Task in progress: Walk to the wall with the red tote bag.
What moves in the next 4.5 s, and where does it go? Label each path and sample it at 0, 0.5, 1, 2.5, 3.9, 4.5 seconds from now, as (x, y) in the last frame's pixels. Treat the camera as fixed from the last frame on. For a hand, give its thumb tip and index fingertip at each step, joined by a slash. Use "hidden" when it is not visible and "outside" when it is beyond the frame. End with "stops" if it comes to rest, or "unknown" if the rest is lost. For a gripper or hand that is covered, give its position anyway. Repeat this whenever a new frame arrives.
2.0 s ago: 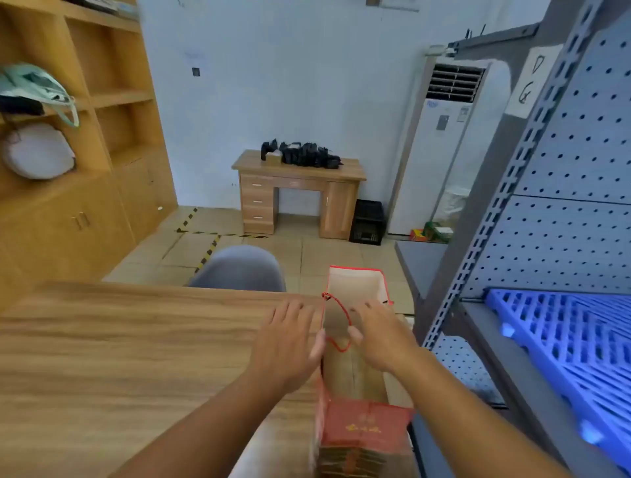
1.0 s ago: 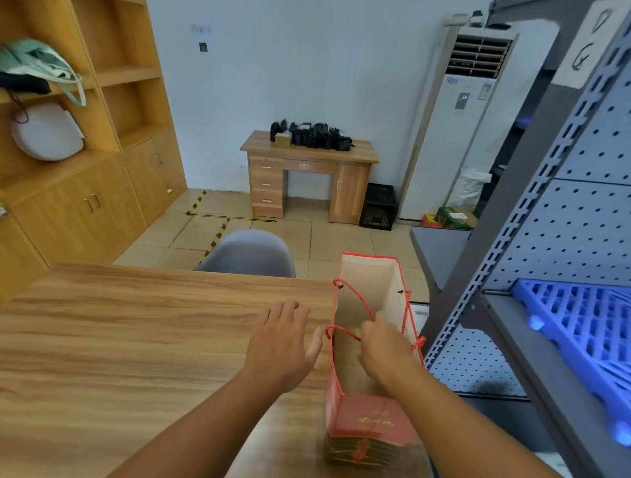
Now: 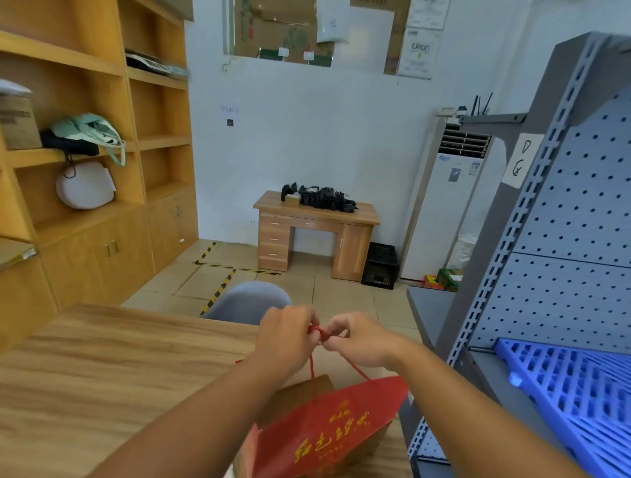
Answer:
red paper tote bag: (325, 429) (246, 454) outside hidden outside outside
left hand: (316, 326)/(316, 323) (234, 336)/(230, 331) (30, 477)/(31, 462) unknown
right hand: (324, 342)/(324, 348) (269, 335)/(274, 334) (112, 420)/(121, 409) unknown

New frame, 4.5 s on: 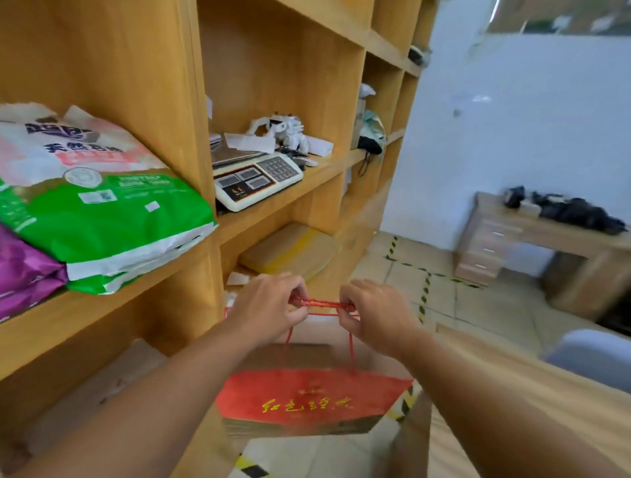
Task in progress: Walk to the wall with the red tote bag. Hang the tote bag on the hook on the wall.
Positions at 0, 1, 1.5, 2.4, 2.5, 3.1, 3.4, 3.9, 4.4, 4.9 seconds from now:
red paper tote bag: (311, 384) (408, 310) (391, 256) (412, 205) (411, 198) (425, 175) (431, 169) (431, 159) (439, 153) (442, 145)
left hand: (305, 308)/(303, 301) (406, 247)/(404, 246) (398, 213)/(396, 212) (412, 182)/(411, 182) (413, 177)/(412, 177) (428, 154)/(428, 153) (432, 149)/(431, 149) (434, 143)/(434, 142) (439, 136)/(439, 135) (444, 130)/(444, 129)
right hand: (343, 311)/(348, 308) (431, 254)/(436, 255) (417, 219)/(421, 220) (425, 189)/(427, 189) (424, 186)/(427, 184) (436, 159)/(438, 159) (441, 152)/(442, 152) (442, 143)/(443, 144) (448, 136)/(449, 137) (451, 130)/(452, 130)

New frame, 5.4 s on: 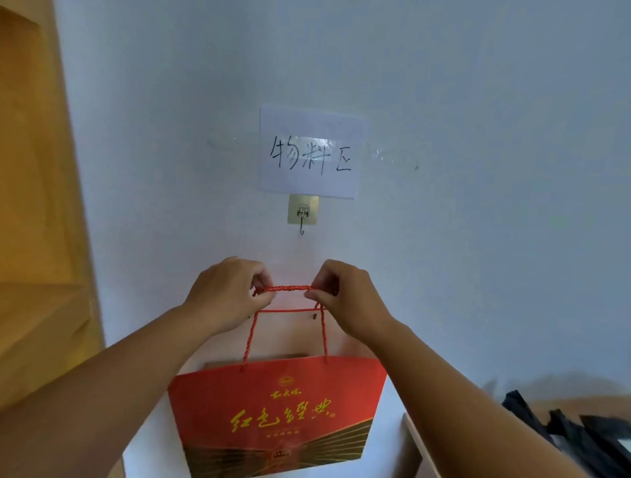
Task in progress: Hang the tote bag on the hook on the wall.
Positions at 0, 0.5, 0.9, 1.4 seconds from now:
red paper tote bag: (278, 399) (291, 336) (298, 318) (307, 327)
left hand: (276, 292)/(272, 289) (284, 247)/(279, 242) (294, 223)/(291, 222) (295, 231)/(292, 228)
right hand: (308, 292)/(318, 291) (306, 245)/(314, 246) (318, 226)/(325, 226) (317, 235)/(323, 235)

